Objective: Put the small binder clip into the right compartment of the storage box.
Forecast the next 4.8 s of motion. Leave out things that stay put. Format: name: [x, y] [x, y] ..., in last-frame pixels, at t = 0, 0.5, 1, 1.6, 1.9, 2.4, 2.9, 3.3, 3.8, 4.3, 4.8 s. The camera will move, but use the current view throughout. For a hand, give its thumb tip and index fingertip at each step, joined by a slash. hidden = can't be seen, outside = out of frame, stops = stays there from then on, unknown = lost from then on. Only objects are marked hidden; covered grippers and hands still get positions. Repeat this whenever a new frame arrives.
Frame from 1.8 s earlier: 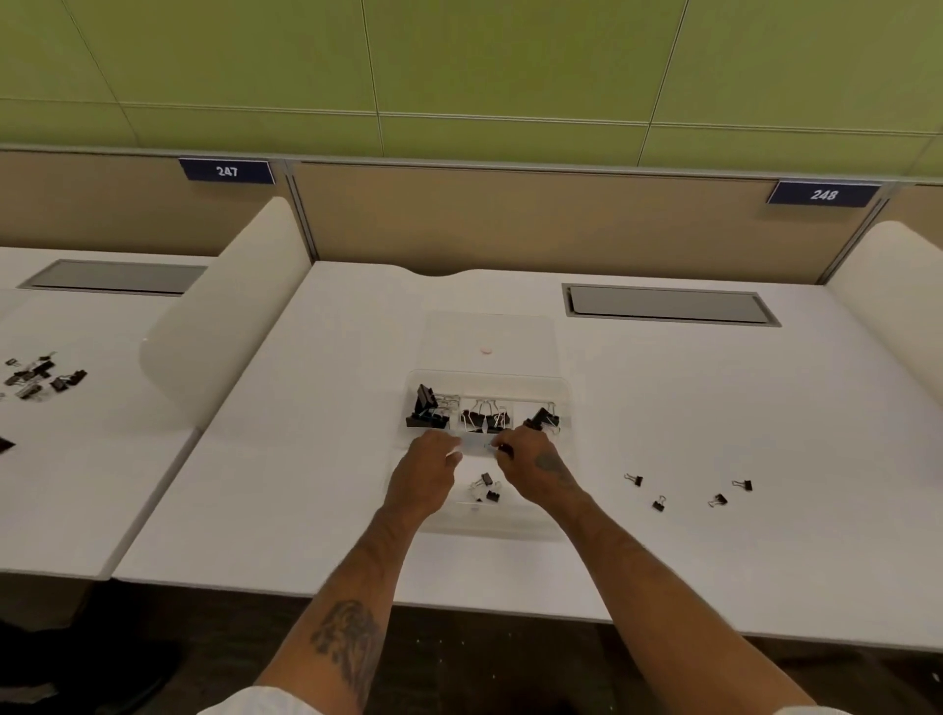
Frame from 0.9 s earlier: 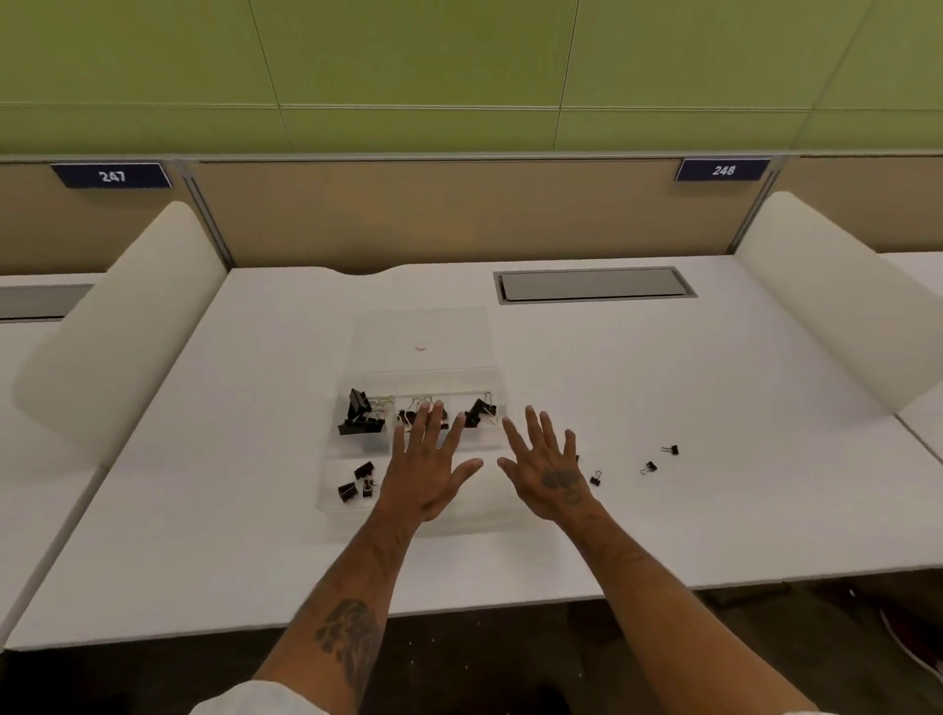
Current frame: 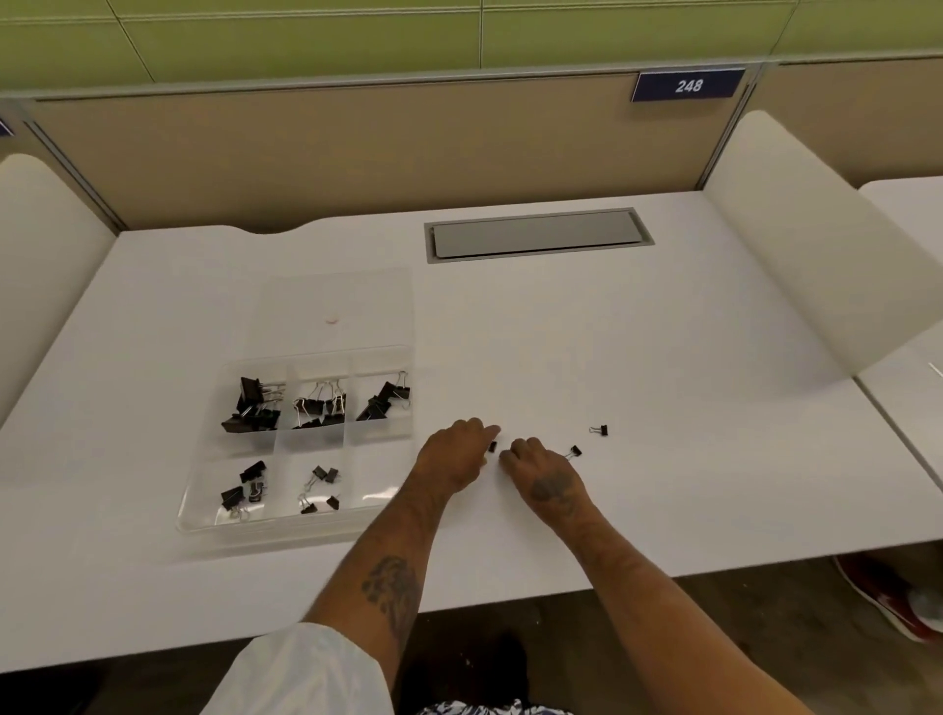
small black binder clip: [492, 447] hidden hidden [378, 485] stops
small black binder clip: hidden hidden [479, 407] [397, 428] [363, 465] stops
small black binder clip: [601, 431] [601, 431] [601, 431] [601, 431] [601, 431] [601, 431] [601, 431] [597, 430] [592, 428] [612, 422] [602, 406]
left hand: [481, 455]/[493, 425] [489, 447]/[489, 441] [416, 408]/[418, 403] [332, 447]/[336, 421] [309, 466]/[301, 427] [305, 468]/[293, 422] [381, 453]/[367, 395] [516, 440]/[497, 393] [576, 452]/[555, 420] [581, 450]/[576, 442] [557, 442]/[570, 423]
right hand: [535, 478]/[524, 477] [538, 431]/[537, 432] [475, 413]/[473, 410] [381, 438]/[384, 440] [362, 452]/[362, 433] [347, 479]/[376, 418] [436, 457]/[463, 430] [551, 436]/[566, 407] [616, 449]/[605, 433] [634, 423]/[620, 422] [613, 409]/[603, 400]

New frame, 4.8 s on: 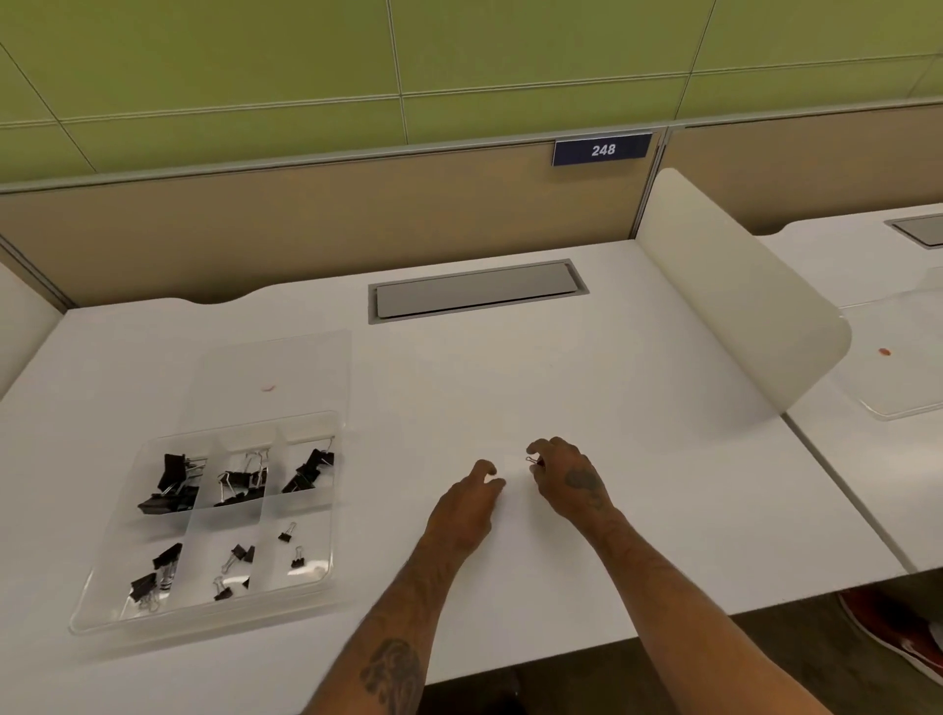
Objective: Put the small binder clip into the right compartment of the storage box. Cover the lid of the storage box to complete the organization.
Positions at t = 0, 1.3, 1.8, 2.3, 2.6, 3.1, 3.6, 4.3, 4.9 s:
small black binder clip: [533, 460] [313, 489] [302, 522] stops
clear plastic lid with red dot: [268, 385] [268, 385] [268, 385] [268, 385] [268, 385] [268, 385] [263, 384] [202, 343] [224, 445]
left hand: [482, 503]/[497, 482] [234, 530]/[242, 500] [195, 536]/[181, 478] [197, 469]/[183, 423] [191, 433]/[179, 396] [196, 381]/[179, 369] [177, 350]/[178, 379] [33, 324]/[87, 330] [93, 449]/[93, 434]
right hand: [539, 465]/[530, 455] [294, 500]/[295, 508] [263, 501]/[292, 454] [279, 435]/[313, 396] [283, 400]/[315, 372] [296, 373]/[328, 364] [312, 355]/[336, 361] [301, 308]/[290, 312] [291, 405]/[319, 390]

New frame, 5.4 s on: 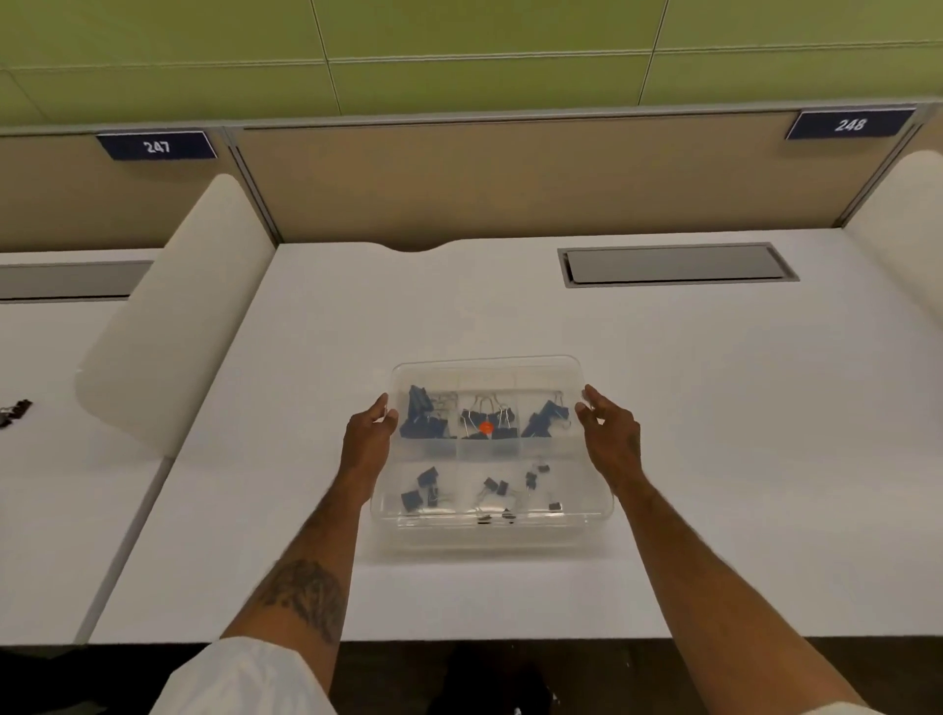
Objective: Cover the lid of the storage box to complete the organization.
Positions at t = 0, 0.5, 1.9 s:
left hand: [390, 409]/[384, 395] [398, 423]/[389, 407] [401, 357]/[411, 382]
right hand: [583, 405]/[589, 390] [583, 417]/[589, 400] [579, 356]/[571, 377]

